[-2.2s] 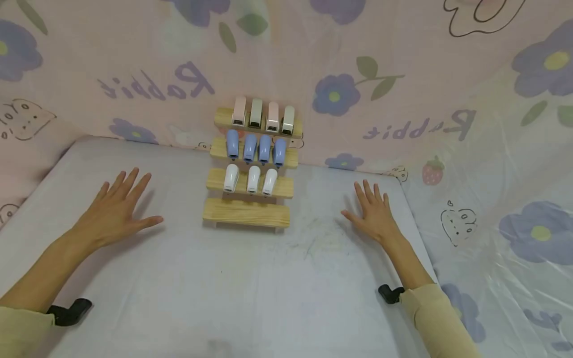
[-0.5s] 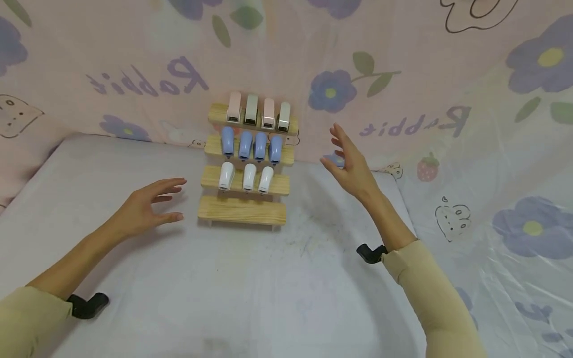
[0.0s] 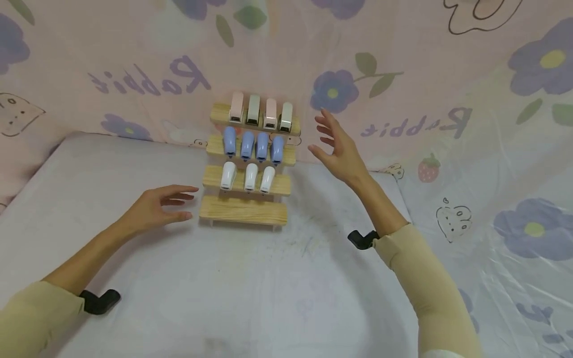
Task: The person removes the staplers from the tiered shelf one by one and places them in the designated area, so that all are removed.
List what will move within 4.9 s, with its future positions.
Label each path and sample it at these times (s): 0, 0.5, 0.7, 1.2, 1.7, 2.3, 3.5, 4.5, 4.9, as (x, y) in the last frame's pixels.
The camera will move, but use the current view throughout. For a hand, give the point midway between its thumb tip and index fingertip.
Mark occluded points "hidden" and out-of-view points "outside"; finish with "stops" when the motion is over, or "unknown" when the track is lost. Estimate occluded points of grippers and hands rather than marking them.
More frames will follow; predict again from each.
pale green mini stapler: (286, 116) (286, 116) (286, 116) (286, 117) (286, 117) (298, 122) (317, 145) (313, 160) (309, 165)
left hand: (195, 204) (203, 208) (206, 208) (214, 209) stops
right hand: (318, 128) (304, 116) (298, 114) (290, 113) (289, 115) (302, 119) (320, 143) (316, 160) (313, 164)

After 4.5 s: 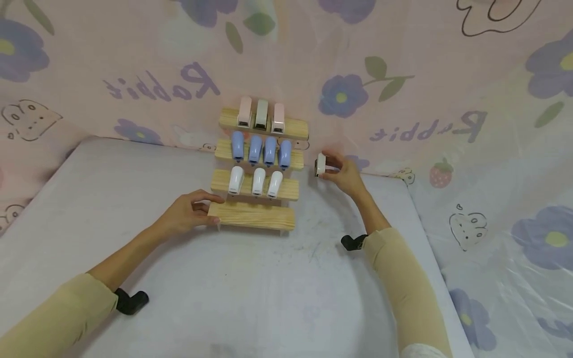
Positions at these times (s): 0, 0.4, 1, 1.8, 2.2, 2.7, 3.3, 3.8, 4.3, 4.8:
pale green mini stapler: (321, 165) (317, 170) (311, 173) stops
right hand: (324, 165) (321, 168) (315, 170) (316, 169) (324, 164) (330, 151) (323, 138) (310, 128) (295, 121) (285, 114)

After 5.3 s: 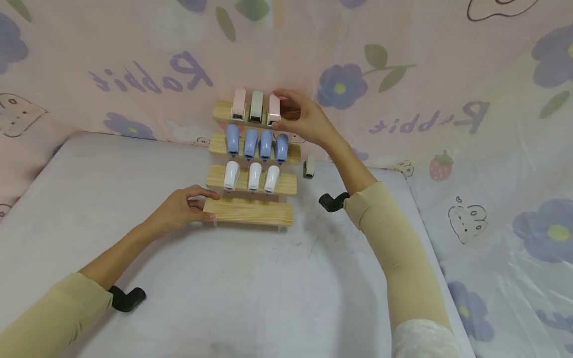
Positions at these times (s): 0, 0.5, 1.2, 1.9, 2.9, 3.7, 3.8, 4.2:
pink mini stapler: (274, 109) (279, 113) (303, 119) (322, 128) (324, 150) (322, 163) (321, 164) (319, 167)
right hand: (276, 107) (281, 110) (307, 116) (325, 125) (329, 149) (326, 161) (326, 162) (323, 166)

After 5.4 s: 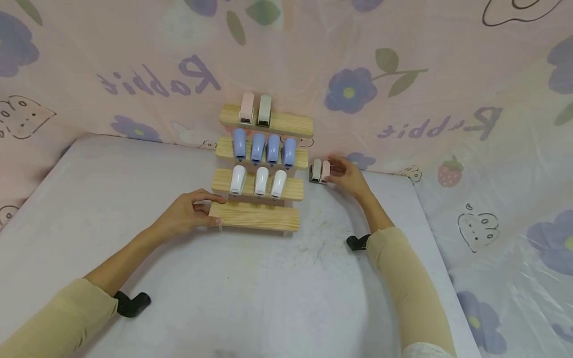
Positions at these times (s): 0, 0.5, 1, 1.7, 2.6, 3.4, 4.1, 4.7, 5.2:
pale green mini stapler: (264, 111) (264, 111) (264, 111) (264, 111) (264, 111) (264, 111) (264, 109) (267, 111) (281, 114)
right hand: (330, 168) (332, 159) (328, 147) (321, 131) (294, 116) (273, 106) (265, 105) (267, 105) (281, 109)

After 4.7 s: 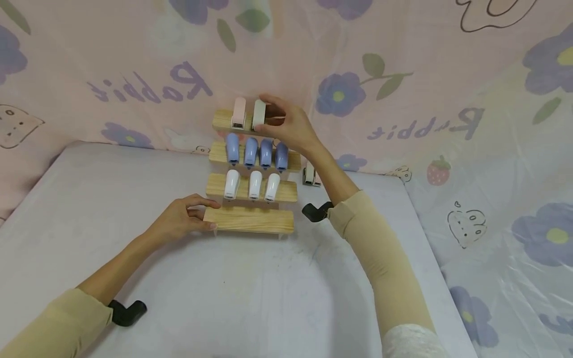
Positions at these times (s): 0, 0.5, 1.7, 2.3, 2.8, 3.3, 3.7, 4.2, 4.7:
pale green mini stapler: (259, 115) (273, 118) (309, 126) (324, 140) (330, 152) (333, 159) (332, 166) (332, 171) (327, 174)
right hand: (259, 110) (273, 114) (312, 122) (327, 137) (333, 149) (336, 156) (336, 164) (336, 170) (331, 172)

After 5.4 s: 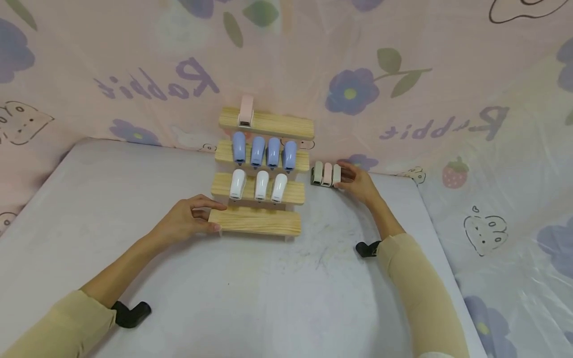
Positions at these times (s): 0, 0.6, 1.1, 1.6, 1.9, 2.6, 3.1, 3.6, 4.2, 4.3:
right hand: (339, 173) (338, 173) (344, 171) (341, 161) (335, 156) (324, 145) (305, 134) (289, 122) (268, 110) (265, 108)

